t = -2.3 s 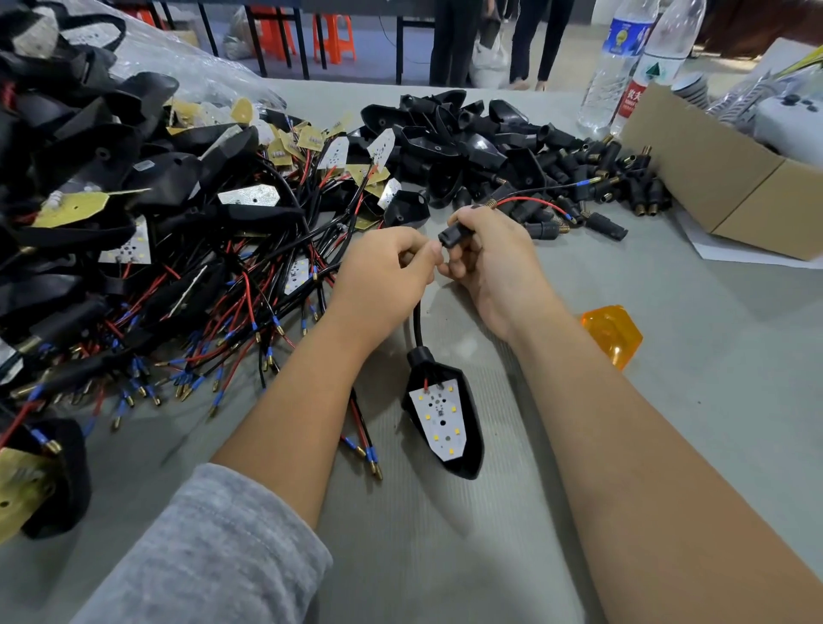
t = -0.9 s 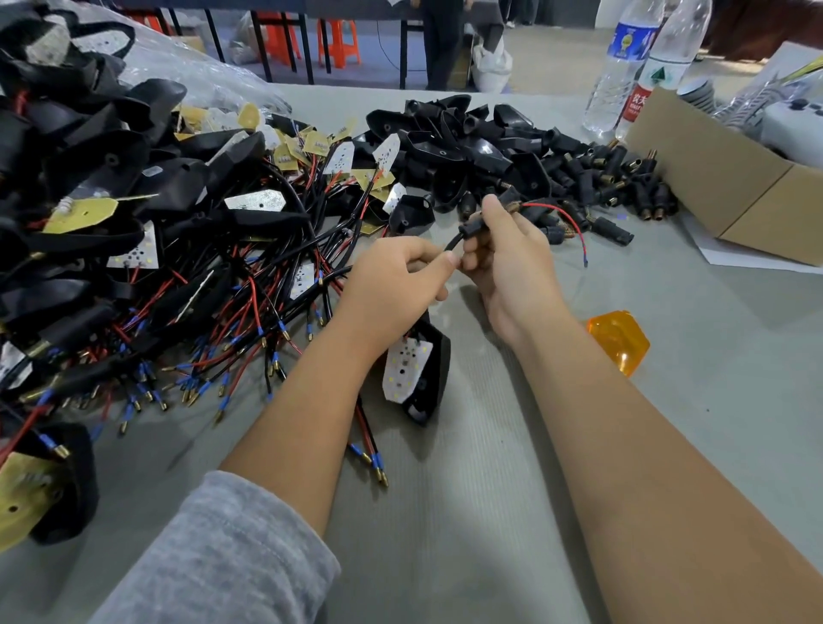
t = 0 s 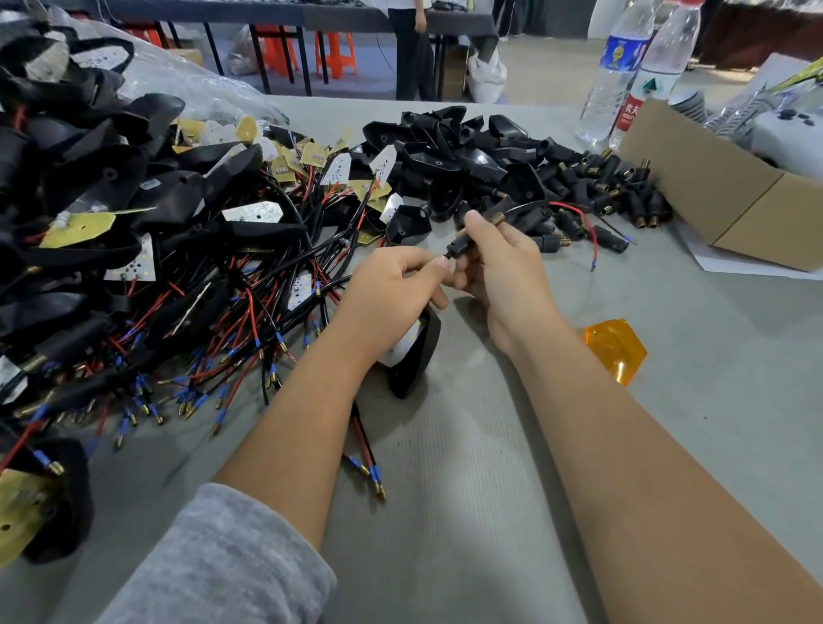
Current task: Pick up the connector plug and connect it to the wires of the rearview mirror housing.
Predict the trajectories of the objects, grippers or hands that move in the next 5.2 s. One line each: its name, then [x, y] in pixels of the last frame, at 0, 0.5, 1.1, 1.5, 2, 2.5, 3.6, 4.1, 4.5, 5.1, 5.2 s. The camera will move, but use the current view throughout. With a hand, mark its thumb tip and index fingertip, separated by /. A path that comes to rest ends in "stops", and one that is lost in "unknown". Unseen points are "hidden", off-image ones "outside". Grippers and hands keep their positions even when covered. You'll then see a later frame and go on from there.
black mirror housing with LED board and cable: [414, 347] [414, 332] [426, 297] [422, 290] [404, 269] [405, 276] [413, 260] [406, 245] [382, 233] [328, 226] [323, 224]
black cylindrical connector plug: [463, 241] [458, 242] [455, 241] [489, 232] [466, 232] [449, 236] [467, 222] [472, 220] [451, 234] [412, 227] [408, 227]
left hand: [441, 256]/[457, 282] [441, 253]/[456, 282] [429, 246]/[452, 247] [419, 252]/[449, 242] [389, 239]/[406, 238] [397, 237]/[398, 233] [420, 244]/[402, 252] [402, 233]/[402, 213] [382, 214]/[368, 204] [314, 197]/[314, 212] [305, 198]/[306, 215]
right hand: [467, 216]/[462, 241] [459, 215]/[458, 241] [458, 217]/[451, 239] [508, 202]/[482, 210] [482, 219]/[470, 229] [421, 270]/[423, 277] [432, 264]/[430, 255] [481, 236]/[479, 234] [485, 244]/[480, 231] [455, 233]/[444, 236] [450, 233]/[437, 233]

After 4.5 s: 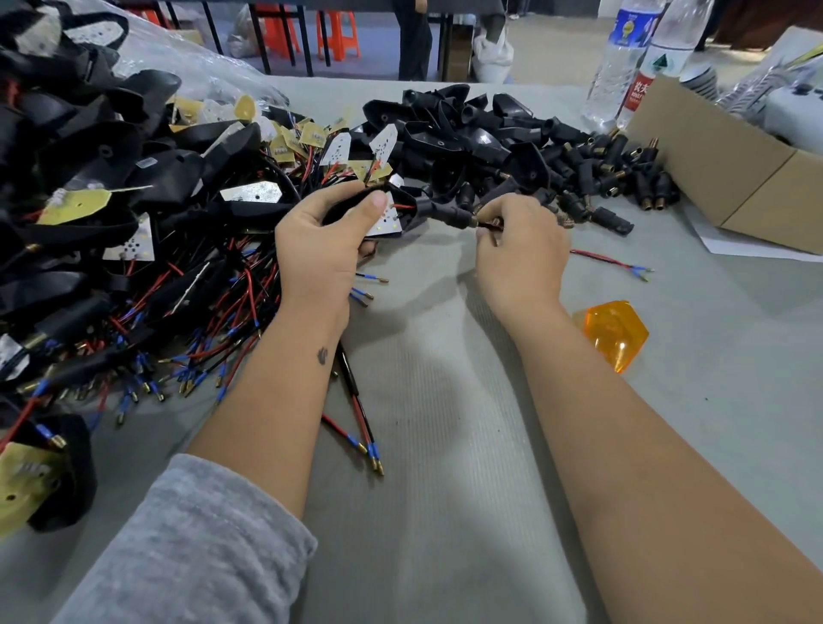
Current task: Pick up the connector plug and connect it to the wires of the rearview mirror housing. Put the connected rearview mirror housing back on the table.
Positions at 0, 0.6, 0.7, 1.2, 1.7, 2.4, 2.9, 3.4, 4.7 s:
black mirror housing with LED board and cable: [381, 212] [326, 205] [321, 204] [311, 195] [299, 175] [143, 6] outside hidden hidden
black cylindrical connector plug: [451, 215] [411, 207] [408, 206] [399, 217] [389, 219] [264, 122] hidden hidden hidden
left hand: [381, 193]/[367, 183] [312, 176]/[313, 191] [303, 176]/[305, 195] [291, 181]/[309, 188] [316, 184]/[343, 194] [160, 29]/[236, 71] outside [27, 82]/[55, 74] [450, 248]/[472, 225]
right hand: [486, 225]/[481, 211] [455, 213]/[444, 217] [450, 213]/[436, 213] [442, 223]/[434, 231] [431, 226]/[420, 226] [310, 157]/[319, 177] outside [123, 169]/[66, 163] [463, 213]/[445, 243]

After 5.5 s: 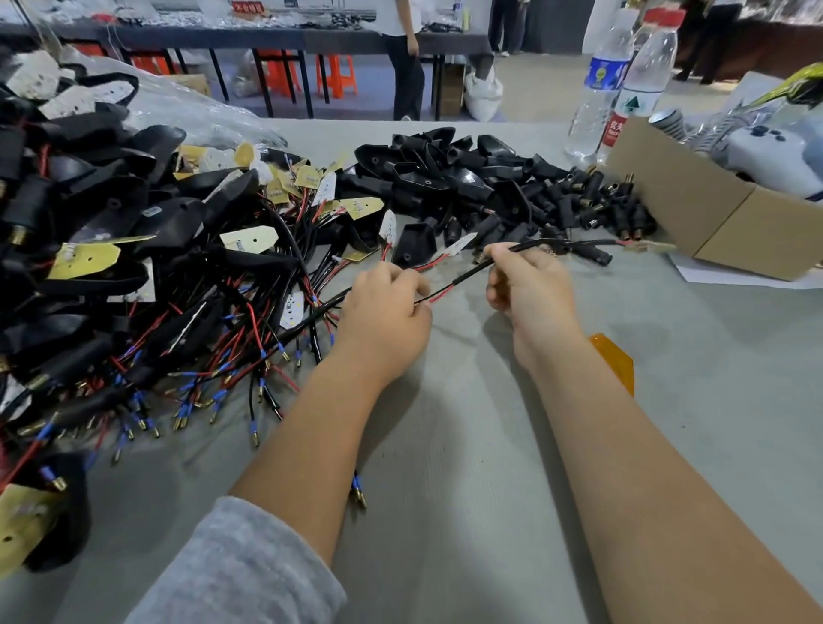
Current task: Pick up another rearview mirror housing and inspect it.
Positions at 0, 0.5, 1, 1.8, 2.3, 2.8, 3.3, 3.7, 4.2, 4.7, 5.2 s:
black mirror housing shell: [414, 244] [414, 244] [410, 239] [434, 284] [419, 269] [391, 248] [417, 270] [416, 258] [425, 265] [424, 265] [446, 256]
black cable with LED board: [512, 248] [508, 250] [508, 249] [517, 252] [532, 249] [538, 275] [548, 279] [549, 280] [551, 283] [541, 284] [513, 278]
left hand: [420, 296]/[421, 286] [408, 274]/[399, 256] [385, 246]/[380, 228] [400, 271]/[412, 273] [391, 256]/[410, 247] [362, 273]/[369, 226] [418, 299]/[415, 252] [445, 283]/[414, 253] [428, 279]/[408, 256] [423, 266]/[426, 258] [422, 244]/[452, 259]
right hand: [493, 247]/[489, 258] [476, 254]/[466, 272] [466, 253]/[479, 260] [475, 248]/[464, 264] [455, 257]/[447, 268] [457, 261]/[474, 261] [472, 260]/[484, 261] [467, 260]/[481, 266] [478, 254]/[489, 258] [456, 265]/[463, 264] [441, 266]/[442, 267]

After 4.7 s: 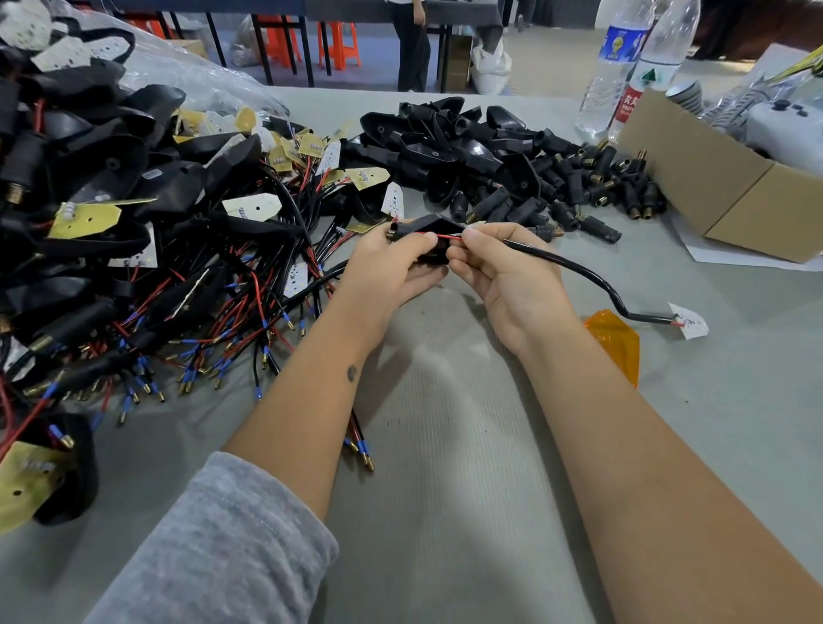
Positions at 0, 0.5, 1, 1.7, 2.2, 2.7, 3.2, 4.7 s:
black mirror housing shell: [431, 237] [454, 227] [423, 215] [434, 228] [436, 220] [465, 218] [403, 199] [386, 228]
black cable with LED board: [550, 257] [522, 250] [483, 235] [457, 227] [458, 232] [446, 231] [364, 216] [338, 215]
left hand: [430, 238]/[433, 230] [430, 214]/[459, 231] [387, 197]/[410, 204] [376, 203]/[402, 190] [380, 204]/[416, 202] [419, 214]/[443, 204] [341, 202]/[371, 193] [298, 202]/[343, 201]
right hand: [464, 237]/[471, 235] [449, 237]/[450, 238] [481, 216]/[470, 226] [480, 220]/[476, 226] [475, 224]/[476, 232] [465, 222]/[470, 224] [463, 244]/[441, 231] [516, 222]/[514, 210]

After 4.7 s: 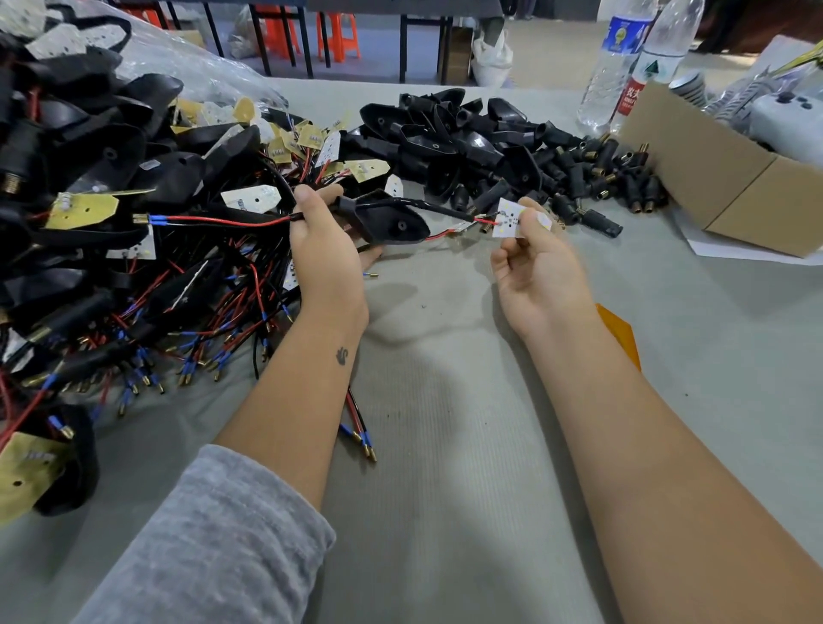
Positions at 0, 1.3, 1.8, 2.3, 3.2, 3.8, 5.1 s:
black mirror housing shell: [386, 220] [440, 234] [441, 238] [423, 251] [442, 367] [451, 403] [453, 478]
black cable with LED board: [337, 207] [332, 176] [330, 168] [312, 165] [472, 240] [437, 258] [393, 340]
black cylindrical connector plug: hidden hidden hidden [542, 223] [542, 223] [542, 223] [519, 235]
left hand: [297, 193]/[343, 193] [400, 202]/[433, 198] [391, 203]/[420, 213] [362, 194]/[399, 214] [477, 284]/[472, 322] [371, 210]/[395, 207] [388, 214]/[403, 215]
right hand: [517, 215]/[515, 203] [463, 230]/[460, 228] [456, 228]/[451, 229] [427, 246]/[439, 247] [476, 209]/[463, 215] [429, 254]/[430, 256] [514, 236]/[531, 231]

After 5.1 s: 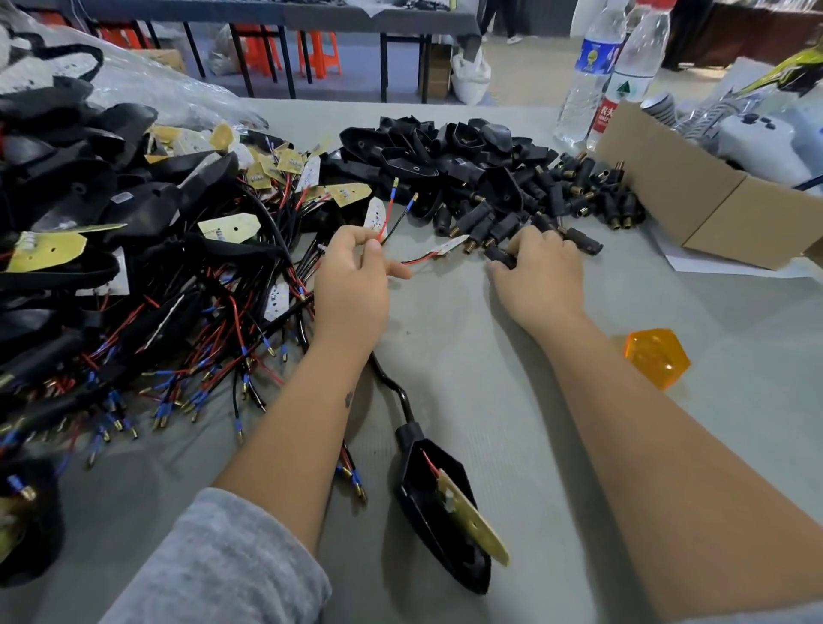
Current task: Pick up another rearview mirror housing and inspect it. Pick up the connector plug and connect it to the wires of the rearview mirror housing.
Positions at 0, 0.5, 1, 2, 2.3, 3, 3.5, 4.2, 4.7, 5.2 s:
black mirror housing shell: [444, 512] [451, 523] [456, 537] [451, 545] [451, 545] [450, 545] [452, 546] [448, 550] [448, 549] [449, 542]
black cable with LED board: [378, 369] [383, 381] [387, 386] [392, 380] [396, 377] [406, 367] [420, 364] [416, 368] [452, 358] [451, 359]
black cylindrical connector plug: [502, 256] [449, 253] [450, 251] [432, 263] [424, 264] [439, 255] [440, 259] [433, 266] [445, 257] [448, 254]
left hand: [369, 241]/[384, 242] [395, 247]/[396, 250] [400, 266]/[417, 261] [401, 263]/[408, 252] [390, 274]/[397, 251] [393, 263]/[401, 247] [407, 274]/[402, 244] [327, 210]/[344, 196] [397, 252]/[415, 250] [396, 257]/[412, 258]
right hand: [497, 257]/[513, 252] [422, 262]/[430, 249] [461, 227]/[447, 243] [429, 243]/[429, 252] [426, 244]/[420, 258] [441, 236]/[441, 244] [470, 224]/[431, 248] [461, 239]/[432, 254] [480, 233]/[445, 246] [481, 231]/[446, 245]

